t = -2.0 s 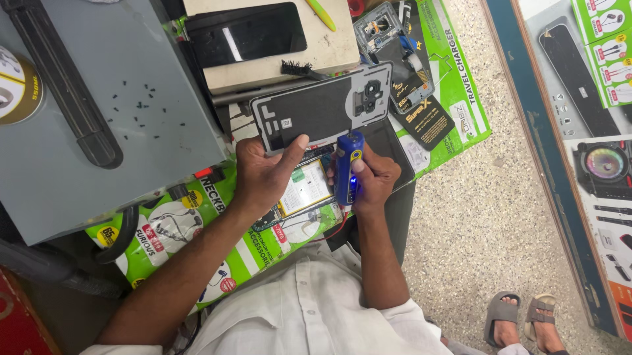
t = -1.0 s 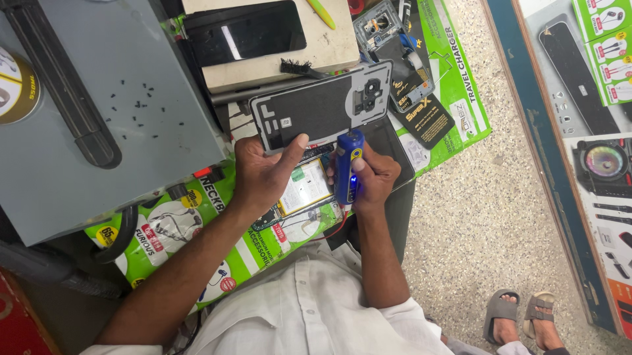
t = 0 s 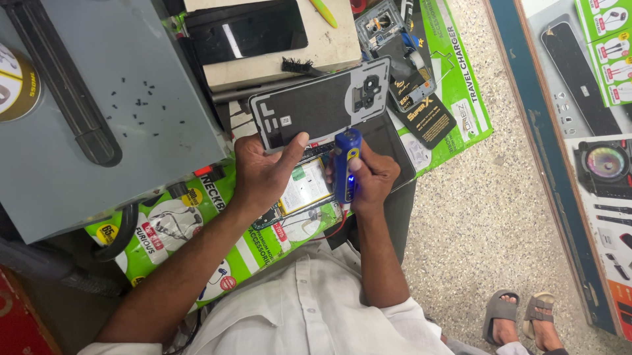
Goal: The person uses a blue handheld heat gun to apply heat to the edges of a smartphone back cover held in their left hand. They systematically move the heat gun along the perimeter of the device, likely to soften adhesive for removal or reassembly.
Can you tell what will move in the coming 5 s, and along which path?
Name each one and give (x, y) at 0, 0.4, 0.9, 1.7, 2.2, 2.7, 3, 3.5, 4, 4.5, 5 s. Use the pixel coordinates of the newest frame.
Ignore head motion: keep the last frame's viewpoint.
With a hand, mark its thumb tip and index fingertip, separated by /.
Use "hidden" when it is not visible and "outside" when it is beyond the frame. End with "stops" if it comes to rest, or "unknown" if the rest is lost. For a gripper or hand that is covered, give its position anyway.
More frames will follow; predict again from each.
smartphone back cover: (320, 106) (320, 105) (319, 104) (318, 105) (310, 131) (277, 130) (272, 119) (291, 116) stops
blue handheld heat tool: (346, 167) (347, 166) (343, 167) (358, 164) (370, 156) (351, 167) (339, 173) (332, 175) stops
left hand: (305, 141)/(308, 141) (305, 140)/(306, 138) (302, 140)/(305, 141) (299, 137)/(298, 128) (303, 147)/(316, 147) (296, 130)/(306, 144) (301, 119)/(305, 142) (321, 121)/(319, 107) (322, 120)/(323, 119) (318, 121)/(323, 115) (319, 120)/(322, 112)
right hand: (353, 158)/(339, 141) (354, 156)/(341, 139) (347, 158)/(344, 133) (376, 154)/(354, 143) (363, 144)/(378, 117) (373, 153)/(346, 117) (358, 160)/(327, 128) (338, 172)/(318, 140) (338, 171)/(316, 142) (337, 173)/(316, 148) (339, 171)/(316, 147)

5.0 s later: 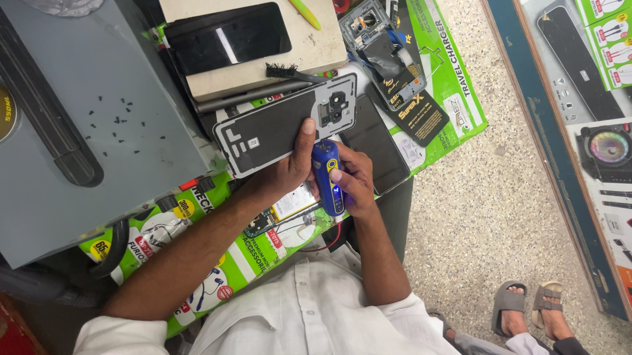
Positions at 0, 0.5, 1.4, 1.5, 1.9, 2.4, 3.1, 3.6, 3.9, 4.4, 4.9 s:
left hand: (313, 125)/(316, 117) (310, 124)/(313, 134) (301, 128)/(319, 127) (300, 126)/(318, 119) (306, 129)/(317, 122) (304, 132)/(315, 117) (305, 132)/(315, 132) (298, 128)/(313, 119) (302, 132)/(314, 114) (304, 132)/(315, 131) (300, 132)/(316, 124)
right hand: (336, 175)/(313, 152) (338, 177)/(314, 152) (336, 175)/(312, 156) (336, 174)/(312, 154) (340, 175)/(314, 154) (342, 173)/(318, 156) (344, 173)/(320, 157) (348, 172)/(325, 148) (343, 173)/(318, 156) stops

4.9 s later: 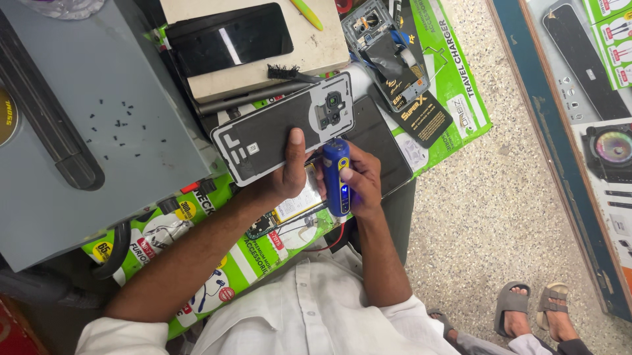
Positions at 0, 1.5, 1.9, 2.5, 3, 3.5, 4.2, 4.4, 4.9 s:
left hand: (301, 133)/(317, 124) (304, 134)/(312, 121) (308, 135)/(316, 131) (307, 139)/(311, 125) (309, 141)/(318, 129) (308, 139)/(321, 142) (308, 140)/(318, 144) (309, 139)/(318, 147) (305, 141)/(318, 135)

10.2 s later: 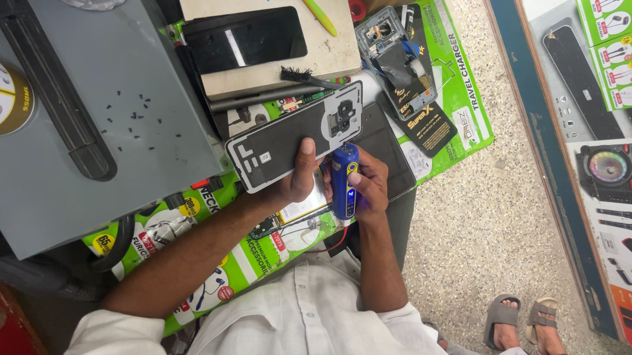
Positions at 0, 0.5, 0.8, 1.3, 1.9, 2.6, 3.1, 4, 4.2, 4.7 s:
left hand: (314, 143)/(324, 140) (313, 142)/(324, 143) (314, 144)/(325, 137) (318, 145)/(327, 140) (318, 144)/(329, 145) (316, 148)/(318, 158) (315, 142)/(319, 161) (312, 146)/(315, 162) stops

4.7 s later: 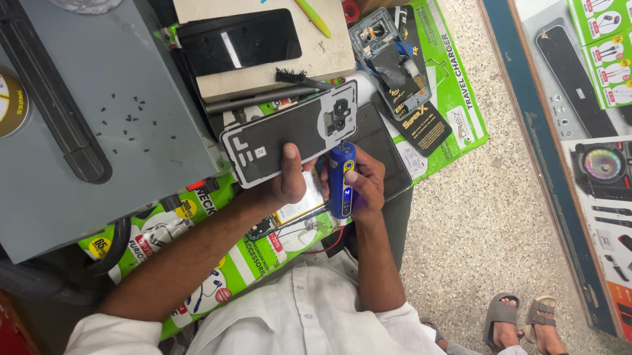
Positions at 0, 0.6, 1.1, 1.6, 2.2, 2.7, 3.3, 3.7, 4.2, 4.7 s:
left hand: (301, 145)/(308, 162) (299, 145)/(306, 162) (294, 147)/(304, 152) (305, 141)/(317, 129) (310, 144)/(320, 130) (315, 147)/(323, 136) (311, 147)/(319, 133) (312, 148)/(321, 134) (311, 147)/(319, 131) (310, 146)/(319, 137)

